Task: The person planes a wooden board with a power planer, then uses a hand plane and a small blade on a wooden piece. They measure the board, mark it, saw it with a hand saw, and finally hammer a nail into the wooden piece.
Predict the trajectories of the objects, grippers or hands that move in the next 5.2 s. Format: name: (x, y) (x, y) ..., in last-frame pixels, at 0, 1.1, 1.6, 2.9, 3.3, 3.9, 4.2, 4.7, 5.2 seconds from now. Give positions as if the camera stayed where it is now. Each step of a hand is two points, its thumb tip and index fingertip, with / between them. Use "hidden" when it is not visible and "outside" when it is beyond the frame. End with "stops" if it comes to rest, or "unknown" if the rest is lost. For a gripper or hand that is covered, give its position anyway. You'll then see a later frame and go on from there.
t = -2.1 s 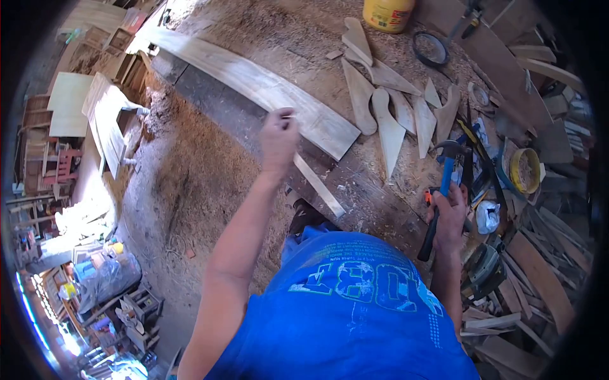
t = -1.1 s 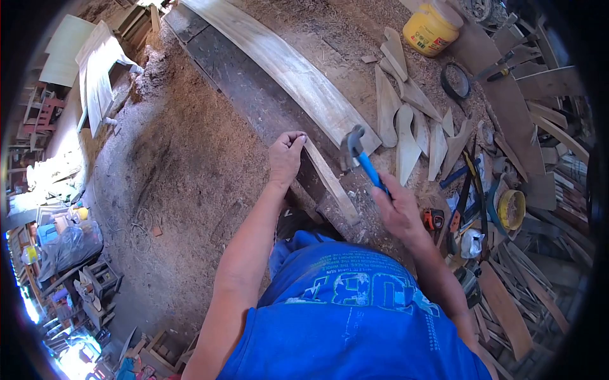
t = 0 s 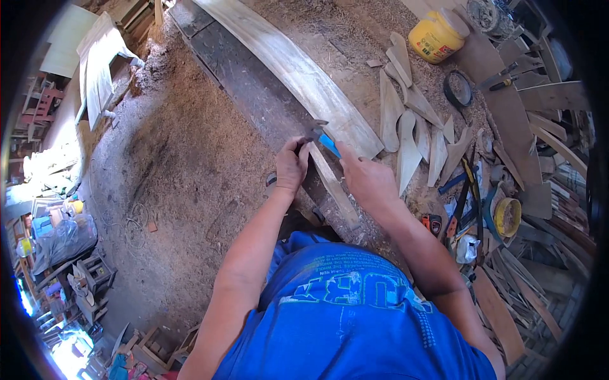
claw hammer with blue and black handle: (334, 149) (345, 152) (329, 144) (367, 141) stops
narrow curved wooden piece: (332, 185) (330, 181) (328, 181) (324, 175) stops
hand saw with orange handle: (460, 205) (460, 205) (460, 205) (461, 206) (462, 202) (469, 206) (481, 208) (474, 204) (474, 204)
left hand: (307, 145)/(306, 140) (330, 168)/(338, 184) (326, 170)/(336, 184) (291, 176)/(297, 187) (297, 190)/(298, 196) (283, 192)/(283, 197) (275, 196)/(276, 207) (273, 202)/(269, 212) (263, 212)/(263, 221)
right hand: (347, 165)/(344, 141) (359, 169)/(359, 144) (346, 162)/(344, 138) (465, 230)/(464, 232) (449, 230)/(457, 231) (469, 228)/(471, 229) (481, 229)/(484, 234) (462, 202)/(462, 203) (453, 200)/(455, 199)

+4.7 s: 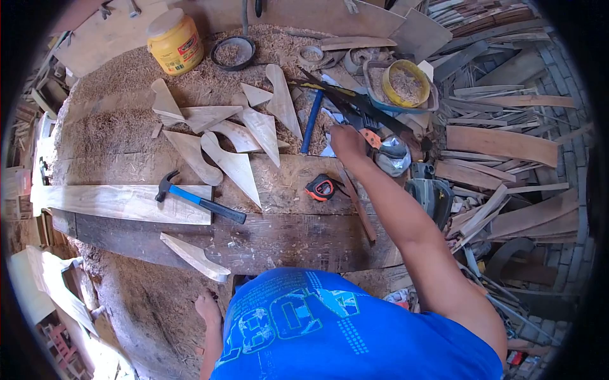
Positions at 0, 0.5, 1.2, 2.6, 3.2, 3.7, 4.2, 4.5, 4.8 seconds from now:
claw hammer with blue and black handle: (196, 199) (196, 199) (196, 199) (196, 199) (196, 199) (192, 197) (195, 192) (182, 194) (168, 227)
small metal nail: hidden hidden hidden hidden (157, 277) (143, 264) (148, 257) stops
left hand: (205, 289)/(213, 294) (210, 298)/(217, 302) (207, 300)/(213, 307) (191, 271)/(199, 272) (173, 266)/(175, 257) (154, 255)/(156, 253) (160, 246)/(160, 245) stops
right hand: (334, 133)/(335, 134) (328, 138)/(331, 133) (337, 120)/(337, 117) (262, 195)/(262, 190) (181, 252)/(185, 254) (203, 217)/(202, 208) (207, 213)/(205, 200) (193, 226)/(198, 214) (173, 248)/(163, 231)

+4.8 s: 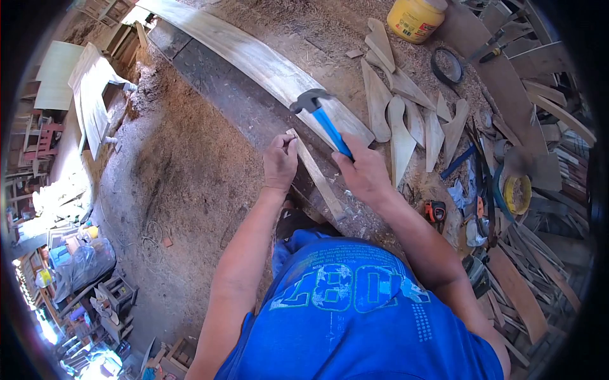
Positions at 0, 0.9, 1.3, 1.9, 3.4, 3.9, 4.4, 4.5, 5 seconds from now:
claw hammer with blue and black handle: (332, 133) (328, 129) (335, 143) (332, 147) (322, 147) (349, 132) stops
narrow curved wooden piece: (317, 175) (317, 175) (317, 175) (303, 172) (302, 173) (308, 173) stops
left hand: (294, 139)/(292, 137) (295, 143)/(293, 141) (297, 143)/(292, 140) (301, 165)/(316, 179) (301, 166)/(314, 178) (299, 167)/(315, 178) (297, 173)/(319, 188) (297, 172)/(318, 189) (319, 178)/(319, 184)
right hand: (339, 156)/(343, 134) (335, 154)/(332, 117) (343, 164)/(340, 134) (341, 167)/(336, 137) (336, 164)/(328, 137) (390, 179)/(388, 174) unknown

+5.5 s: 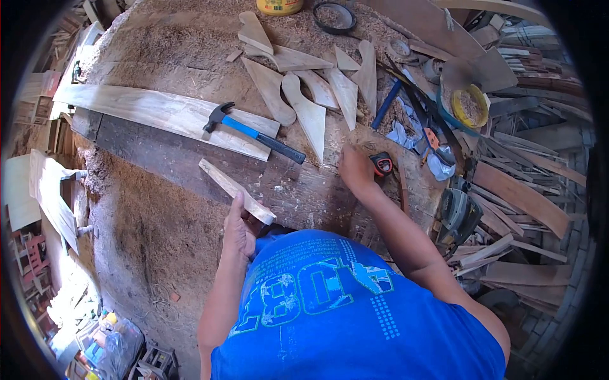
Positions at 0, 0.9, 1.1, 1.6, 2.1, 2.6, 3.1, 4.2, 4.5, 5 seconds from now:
claw hammer with blue and black handle: (253, 133) (253, 133) (253, 133) (250, 130) (252, 129) (249, 129) (231, 144) (237, 155) (241, 162) (273, 97)
narrow curved wooden piece: (236, 191) (215, 196) (215, 196) (215, 196) (215, 196) (215, 196) (215, 196) (215, 196) (216, 198) (213, 201)
small metal nail: hidden (231, 192) (228, 192) (191, 180) (202, 173) (203, 173) (204, 175) (205, 173) (205, 173) hidden
left hand: (239, 192)/(252, 197) (229, 197)/(232, 189) (223, 200)/(227, 192) (189, 179)/(192, 179) (201, 175)/(202, 174) (203, 174)/(203, 173) (205, 176)/(203, 174) (218, 192)/(216, 194) (227, 188)/(251, 191) (223, 187)/(243, 197)
right hand: (344, 157)/(345, 156) (237, 197)/(229, 190) (232, 197)/(227, 189) (256, 148)/(256, 140) (259, 145)/(258, 134) (256, 145)/(256, 132) (236, 166)/(231, 147) (244, 178)/(241, 157) (247, 182)/(244, 166) (215, 178)/(198, 125)

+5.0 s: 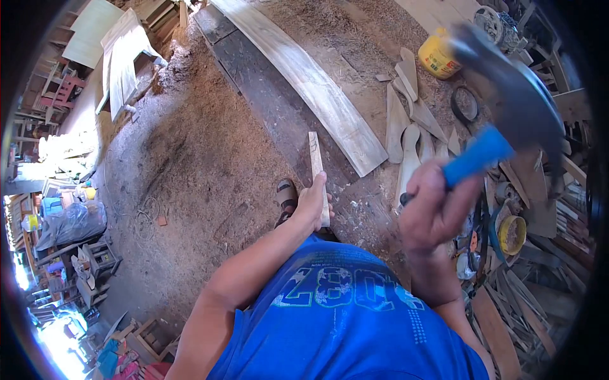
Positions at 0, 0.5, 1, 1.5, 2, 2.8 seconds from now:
claw hammer with blue and black handle: (471, 161) (489, 157) (493, 161) (466, 180) (400, 156) (472, 173)
right hand: (407, 175)/(436, 140) (413, 164)/(437, 133) (432, 175)/(468, 135) (409, 176)/(445, 154) (397, 171)/(408, 149) (442, 336)/(437, 329)

